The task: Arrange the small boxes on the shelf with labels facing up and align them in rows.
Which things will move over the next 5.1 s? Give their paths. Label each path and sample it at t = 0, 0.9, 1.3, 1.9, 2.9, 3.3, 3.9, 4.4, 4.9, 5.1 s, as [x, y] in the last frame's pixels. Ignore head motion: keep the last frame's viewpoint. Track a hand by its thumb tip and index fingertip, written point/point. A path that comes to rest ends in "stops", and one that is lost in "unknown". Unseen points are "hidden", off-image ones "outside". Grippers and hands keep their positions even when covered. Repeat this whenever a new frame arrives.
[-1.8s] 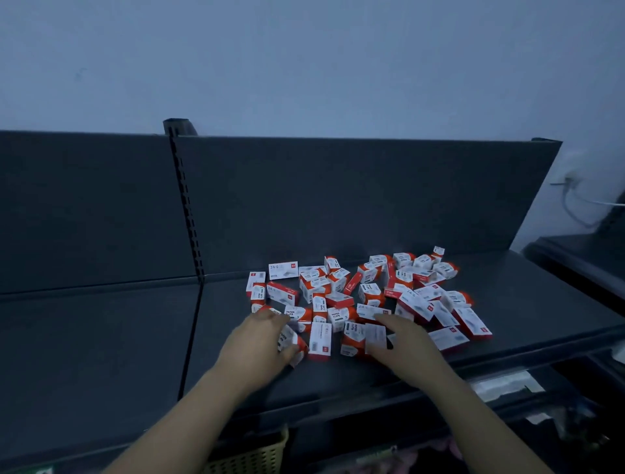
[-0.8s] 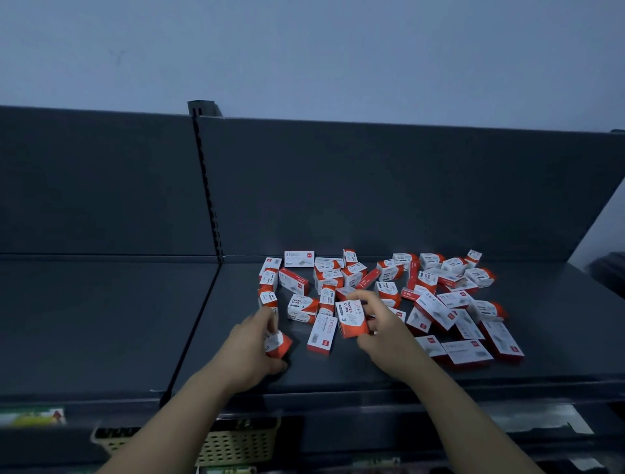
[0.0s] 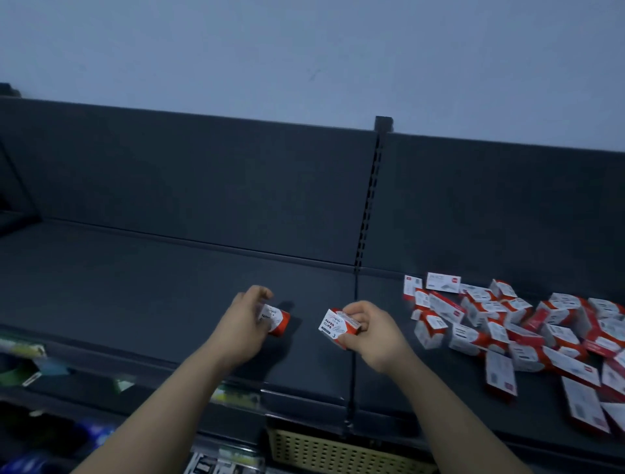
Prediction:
orange and white paper clip box: [274, 319] [242, 304] stops
orange and white paper clip box: [338, 325] [290, 319] [270, 317] stops
flat white and red staple box: [500, 373] [500, 373] [500, 373] [500, 369] [221, 328] [19, 327] [42, 277] [70, 265] stops
flat white and red staple box: [584, 404] [584, 404] [584, 404] [580, 402] [311, 315] [145, 306] [115, 279] [105, 270] stops
left hand: [266, 317]/[274, 300] [305, 284]/[307, 267] [440, 331]/[435, 327] [510, 389]/[491, 365] [221, 345]/[222, 335] outside/[6, 338] [30, 285]/[23, 286] [68, 265]/[57, 269] [99, 262]/[104, 256] [130, 278]/[140, 267]
right hand: [337, 339]/[341, 315] [366, 320]/[378, 306] [547, 391]/[567, 382] [577, 417]/[596, 417] [315, 338]/[314, 312] [139, 329]/[138, 304] [105, 292]/[105, 279] [77, 275]/[105, 275] [154, 280]/[179, 267] [184, 307]/[199, 297]

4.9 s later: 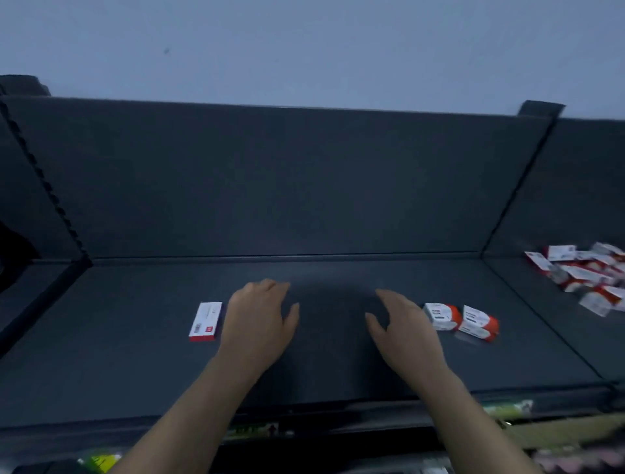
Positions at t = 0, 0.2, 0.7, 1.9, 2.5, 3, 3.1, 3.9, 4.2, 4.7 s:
orange and white paper clip box: [600, 299] [600, 299] [600, 299] [601, 296] [570, 306] [467, 340] [455, 336] [433, 347] stops
orange and white paper clip box: outside outside outside [622, 298] [601, 306] [524, 341] [510, 336] [485, 314] stops
orange and white paper clip box: [569, 276] [569, 276] [569, 276] [569, 276] [569, 276] [569, 276] [569, 276] [569, 276] [572, 276] [554, 280]
left hand: [294, 306]/[286, 297] [358, 318]/[348, 302] [578, 322]/[557, 299] outside/[616, 279] [606, 307]/[587, 296] [489, 331]/[485, 339] [473, 326]/[474, 340] [572, 286]/[548, 275] [610, 282]/[587, 261] [591, 284]/[570, 263]
right hand: [369, 312]/[377, 292] [440, 336]/[441, 321] outside outside/[622, 279] [611, 314]/[595, 295] [534, 352]/[532, 339] [519, 347]/[519, 336] outside/[615, 282] outside outside

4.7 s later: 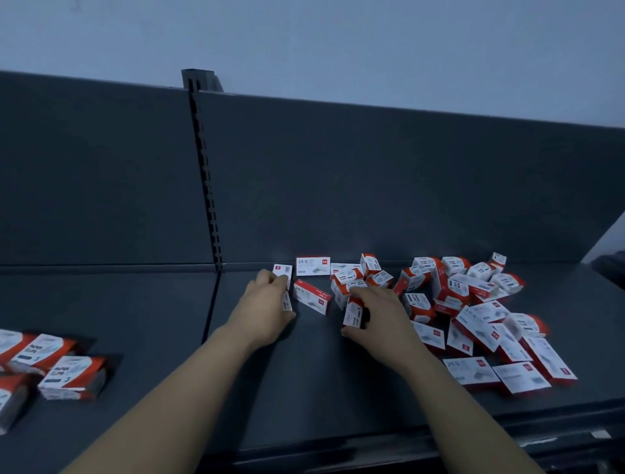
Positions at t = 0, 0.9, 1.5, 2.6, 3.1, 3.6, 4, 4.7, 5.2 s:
orange and white paper clip box: [286, 300] [55, 390] [50, 359] [35, 357] stops
orange and white paper clip box: [353, 313] [127, 380] [96, 373] [94, 363] stops
flat white and red staple box: [311, 296] [311, 296] [311, 296] [311, 296] [326, 301] [302, 292] [141, 322] outside outside
flat white and red staple box: [378, 312] [378, 312] [378, 312] [378, 312] [379, 307] [369, 288] [225, 293] outside outside
left hand: [294, 309]/[288, 280] [28, 428]/[29, 377] [24, 383]/[17, 330] [306, 299]/[301, 272] [331, 305]/[327, 275] [293, 288]/[297, 280] [121, 321]/[133, 306] outside outside
right hand: [341, 325]/[349, 282] [90, 419]/[125, 363] [72, 401]/[89, 375] [382, 308]/[379, 292] [369, 311]/[383, 301] [367, 298]/[367, 273] [239, 307]/[218, 281] outside outside

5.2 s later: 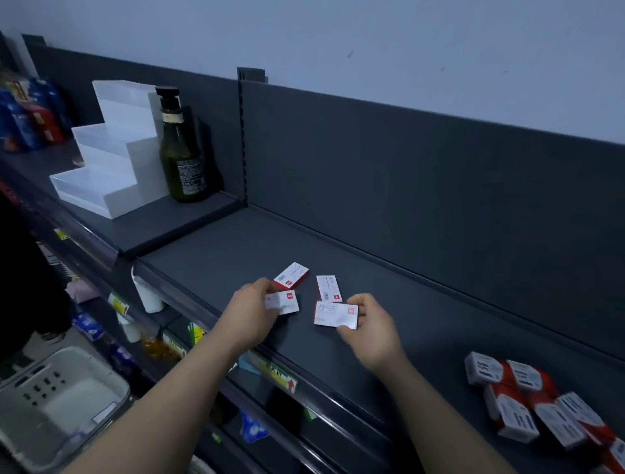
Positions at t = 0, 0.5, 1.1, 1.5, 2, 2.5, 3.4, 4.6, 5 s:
flat white and red staple box: [281, 302] [286, 290] [279, 282] stops
flat white and red staple box: [336, 315] [319, 303] [315, 295] stops
flat white and red staple box: outside outside outside outside outside outside outside [322, 338] [286, 313]
flat white and red staple box: outside outside outside outside outside outside outside [408, 356] [333, 324]
left hand: [273, 303]/[278, 290] [278, 280]/[284, 262] [396, 317]/[406, 293] outside outside outside outside [324, 357]/[319, 323] [277, 326]/[284, 301]
right hand: [343, 327]/[344, 313] [319, 303]/[331, 285] [485, 395]/[492, 394] outside outside outside outside [423, 356]/[427, 346] [346, 322]/[344, 316]

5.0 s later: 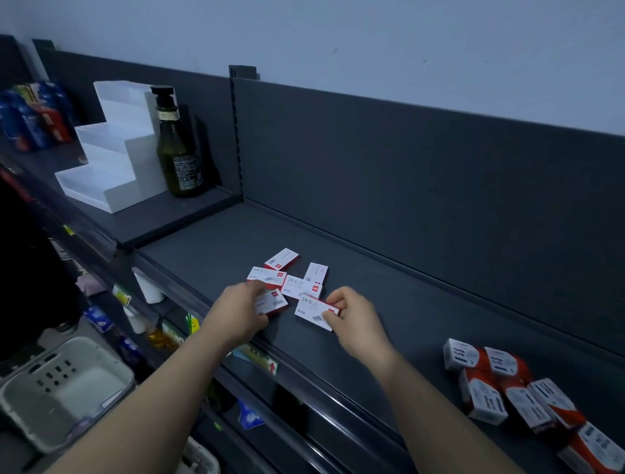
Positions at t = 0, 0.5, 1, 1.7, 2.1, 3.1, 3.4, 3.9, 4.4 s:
flat white and red staple box: [270, 301] [276, 281] [267, 281] stops
flat white and red staple box: [315, 312] [304, 288] hidden hidden hidden hidden hidden hidden [309, 290]
orange and white paper clip box: outside outside outside outside outside outside outside outside [622, 461]
left hand: [261, 314]/[270, 290] [269, 273]/[272, 259] [332, 281]/[337, 264] outside outside outside outside outside [617, 436]/[590, 421]
right hand: [328, 310]/[326, 305] [320, 288]/[321, 280] [402, 319]/[419, 299] outside outside outside outside outside outside

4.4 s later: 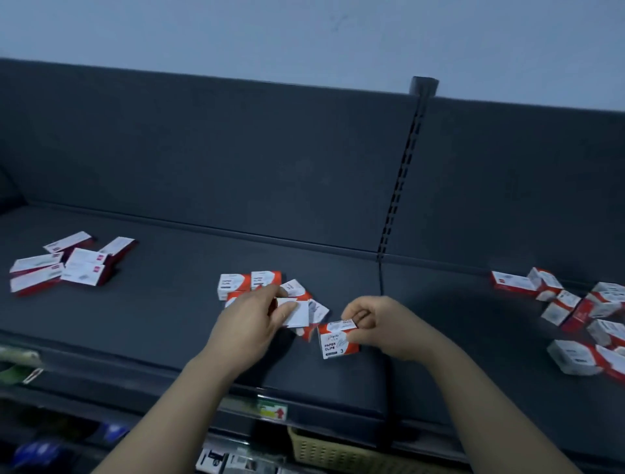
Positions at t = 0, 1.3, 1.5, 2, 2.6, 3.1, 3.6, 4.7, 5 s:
orange and white paper clip box: [294, 312] [249, 311] stops
orange and white paper clip box: [338, 339] [291, 316] stops
flat white and red staple box: outside outside outside outside [593, 319] [360, 288] [72, 304] [36, 265] [22, 263]
flat white and red staple box: outside outside outside outside outside [433, 297] [183, 284] [74, 266] [73, 268]
left hand: [292, 296]/[288, 295] [500, 319]/[491, 292] [573, 337]/[560, 310] outside/[622, 350] [589, 333]/[585, 303] [360, 300]/[348, 267] [71, 315]/[60, 287] [30, 270]/[28, 253] [30, 254]/[38, 237]
right hand: [348, 336]/[343, 325] [585, 380]/[592, 352] outside outside outside [439, 315]/[446, 288] [196, 300]/[190, 274] [74, 280]/[85, 259] [103, 267]/[123, 247]

